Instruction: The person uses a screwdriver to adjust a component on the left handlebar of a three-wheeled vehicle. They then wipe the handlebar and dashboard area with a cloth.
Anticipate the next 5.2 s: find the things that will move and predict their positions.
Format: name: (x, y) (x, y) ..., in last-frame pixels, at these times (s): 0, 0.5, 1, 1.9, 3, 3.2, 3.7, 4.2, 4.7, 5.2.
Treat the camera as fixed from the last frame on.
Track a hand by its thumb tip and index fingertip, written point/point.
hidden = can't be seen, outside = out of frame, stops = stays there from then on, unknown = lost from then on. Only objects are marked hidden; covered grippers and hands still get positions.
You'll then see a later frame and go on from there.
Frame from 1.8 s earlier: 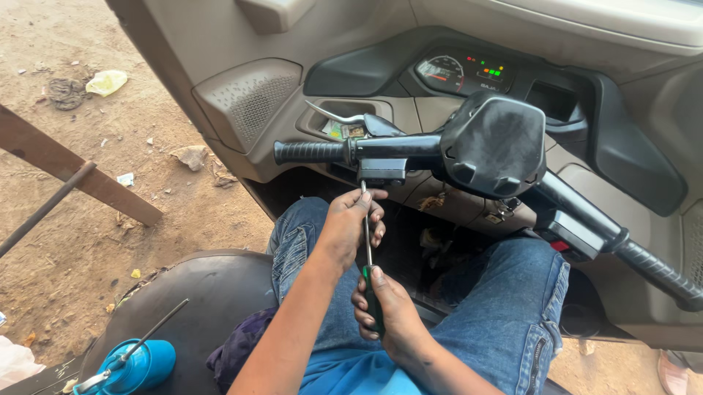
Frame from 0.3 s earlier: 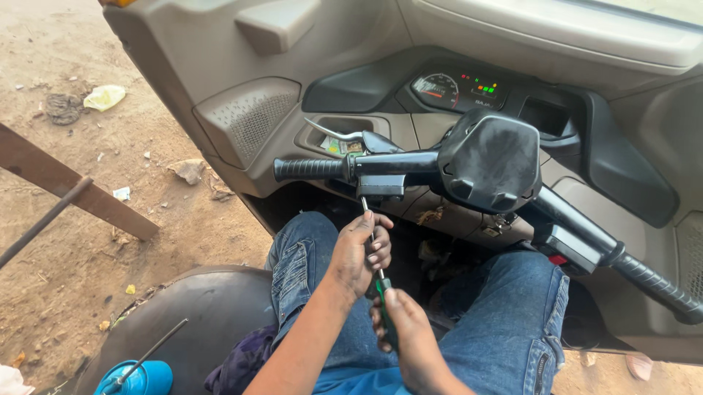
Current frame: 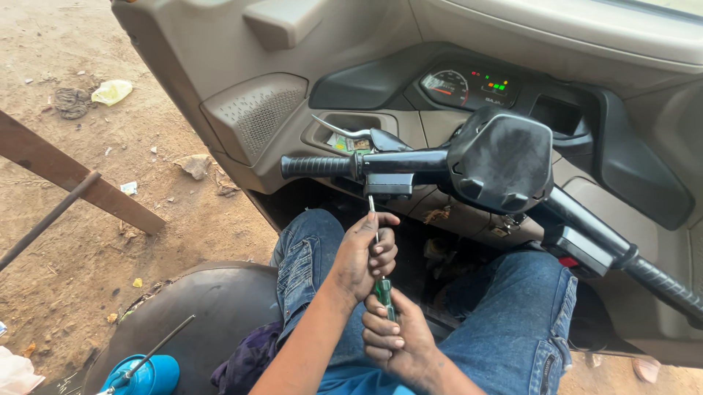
left hand: (372, 211)/(395, 222) (374, 217)/(397, 225) (373, 223)/(395, 232) (374, 219)/(390, 223) (361, 208)/(382, 217) (369, 219)/(383, 233) (368, 216)/(379, 230) (367, 218)/(378, 230) (367, 218)/(381, 229) (364, 220)/(375, 232)
right hand: (386, 279)/(385, 310) (386, 287)/(385, 318) (381, 286)/(381, 313) (378, 293)/(379, 312) (392, 282)/(380, 312) (393, 284)/(376, 316) (388, 288)/(374, 315) (391, 283)/(373, 312) (388, 280)/(371, 310) (391, 295)/(374, 307)

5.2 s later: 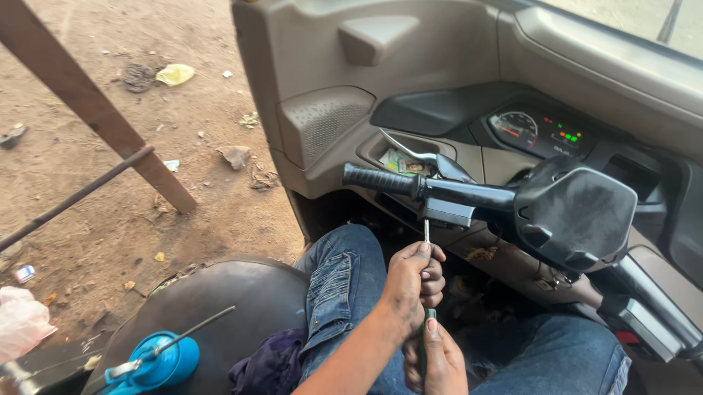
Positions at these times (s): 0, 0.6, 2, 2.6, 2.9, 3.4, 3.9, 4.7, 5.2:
green-handled screwdriver: (428, 298) (419, 296) (430, 300) (426, 301) (432, 303) (439, 309) (419, 305) (410, 302) (358, 175)
left hand: (426, 243)/(437, 257) (426, 242)/(437, 259) (428, 238)/(442, 255) (427, 244)/(437, 265) (431, 245)/(441, 266) (429, 233)/(439, 253) (429, 225)/(441, 237) (431, 220)/(440, 239) (396, 126)/(394, 136)
right hand: (435, 324)/(414, 332) (428, 323)/(400, 342) (437, 304)/(414, 321) (442, 316)/(414, 335) (445, 322)/(417, 348) (443, 332)/(426, 343) (414, 319)/(399, 333) (415, 314)/(388, 329) outside

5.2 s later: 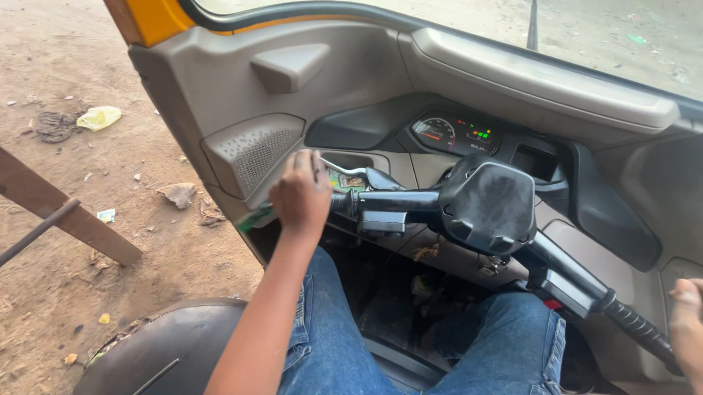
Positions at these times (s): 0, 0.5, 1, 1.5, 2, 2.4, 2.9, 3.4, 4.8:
green-handled screwdriver: (288, 202) (308, 135) (311, 116) (324, 238) (369, 257) (371, 254) (376, 255) (377, 257) (362, 253)
black handlebar: (489, 211) (499, 193) (491, 192) (476, 200) stops
left hand: (315, 152)/(316, 161) (349, 102)/(344, 102) (354, 84)/(350, 76) (299, 164)/(318, 178) (383, 203)/(394, 207) (383, 199)/(393, 201) (387, 200)/(392, 204) (387, 201)/(384, 208) (359, 256)/(366, 275)
right hand: (680, 284)/(671, 289) (587, 313)/(585, 341) (582, 308)/(576, 309) (344, 279)/(348, 248) (367, 275)/(352, 289) (371, 268)/(352, 283) (380, 270)/(361, 285) (381, 269)/(363, 282) (389, 231)/(387, 219)

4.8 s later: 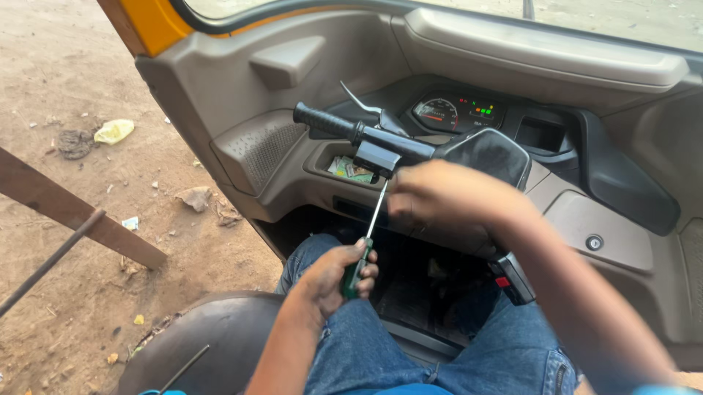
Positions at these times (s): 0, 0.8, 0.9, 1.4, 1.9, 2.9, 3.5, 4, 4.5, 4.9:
green-handled screwdriver: (369, 235) (364, 229) (362, 227) (359, 229) (360, 230) (326, 208) (328, 209) (327, 213) (326, 209) (331, 213)
black handlebar: (481, 178) (470, 185) (470, 185) (471, 187) (468, 183) stops
left hand: (366, 238)/(374, 256) (367, 229)/(367, 252) (363, 228)/(362, 251) (365, 229)/(360, 253) (366, 231)/(357, 248) (323, 206)/(319, 234) (324, 210)/(321, 238) (320, 205)/(318, 241) (323, 208)/(317, 243) (320, 207)/(323, 239)
right hand: (392, 210)/(390, 199) (373, 136)/(380, 110) (374, 136)/(381, 112) (374, 138)/(382, 116) (374, 136)/(381, 111) (382, 150)/(381, 101) (380, 151)/(380, 102) (379, 150)/(378, 106) stops

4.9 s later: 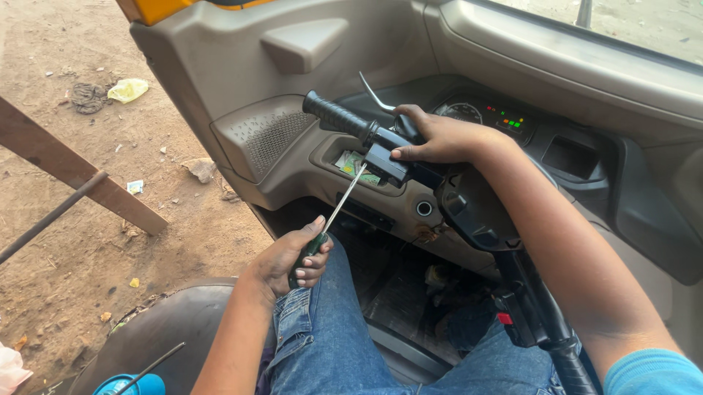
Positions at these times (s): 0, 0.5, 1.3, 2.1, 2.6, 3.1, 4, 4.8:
green-handled screwdriver: (331, 221) (340, 229) (319, 224) (328, 208) (326, 207) (324, 211) (313, 228) (330, 230)
left hand: (319, 213)/(319, 248) (333, 217)/(337, 252) (312, 220)/(327, 232) (315, 208)/(305, 246) (321, 214)/(310, 250) (319, 211)/(306, 247) (219, 230)/(239, 219) (282, 228)/(312, 233)
right hand: (395, 158)/(399, 109) (393, 158)/(398, 109) (336, 214)/(331, 207) (405, 111)/(414, 79) (396, 120)/(398, 92) (395, 127)/(401, 94) (296, 212)/(295, 226) (308, 227)/(304, 238)

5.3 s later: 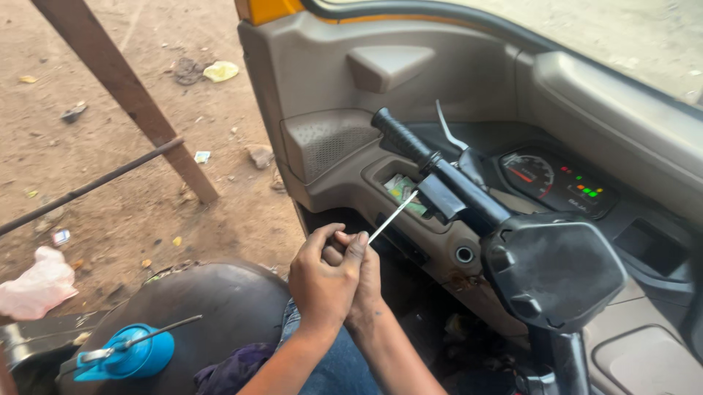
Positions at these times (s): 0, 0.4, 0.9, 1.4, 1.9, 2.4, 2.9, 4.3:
green-handled screwdriver: (370, 239) (362, 249) (315, 278) (233, 330) (225, 332) (218, 334) stops
purple cloth: (234, 371) (234, 371) (234, 371) (234, 371) (230, 384) (343, 303) outside outside
left hand: (364, 235)/(342, 229) (338, 236)/(339, 235) (324, 262)/(338, 276) (232, 318)/(230, 316) (245, 315)/(223, 316) (342, 293)/(358, 281) (406, 203)/(409, 186) (442, 190)/(433, 187)
right hand: (343, 232)/(346, 254) (346, 228)/(347, 244) (304, 317)/(325, 267) (232, 382)/(227, 361) outside (356, 321)/(358, 295) outside outside

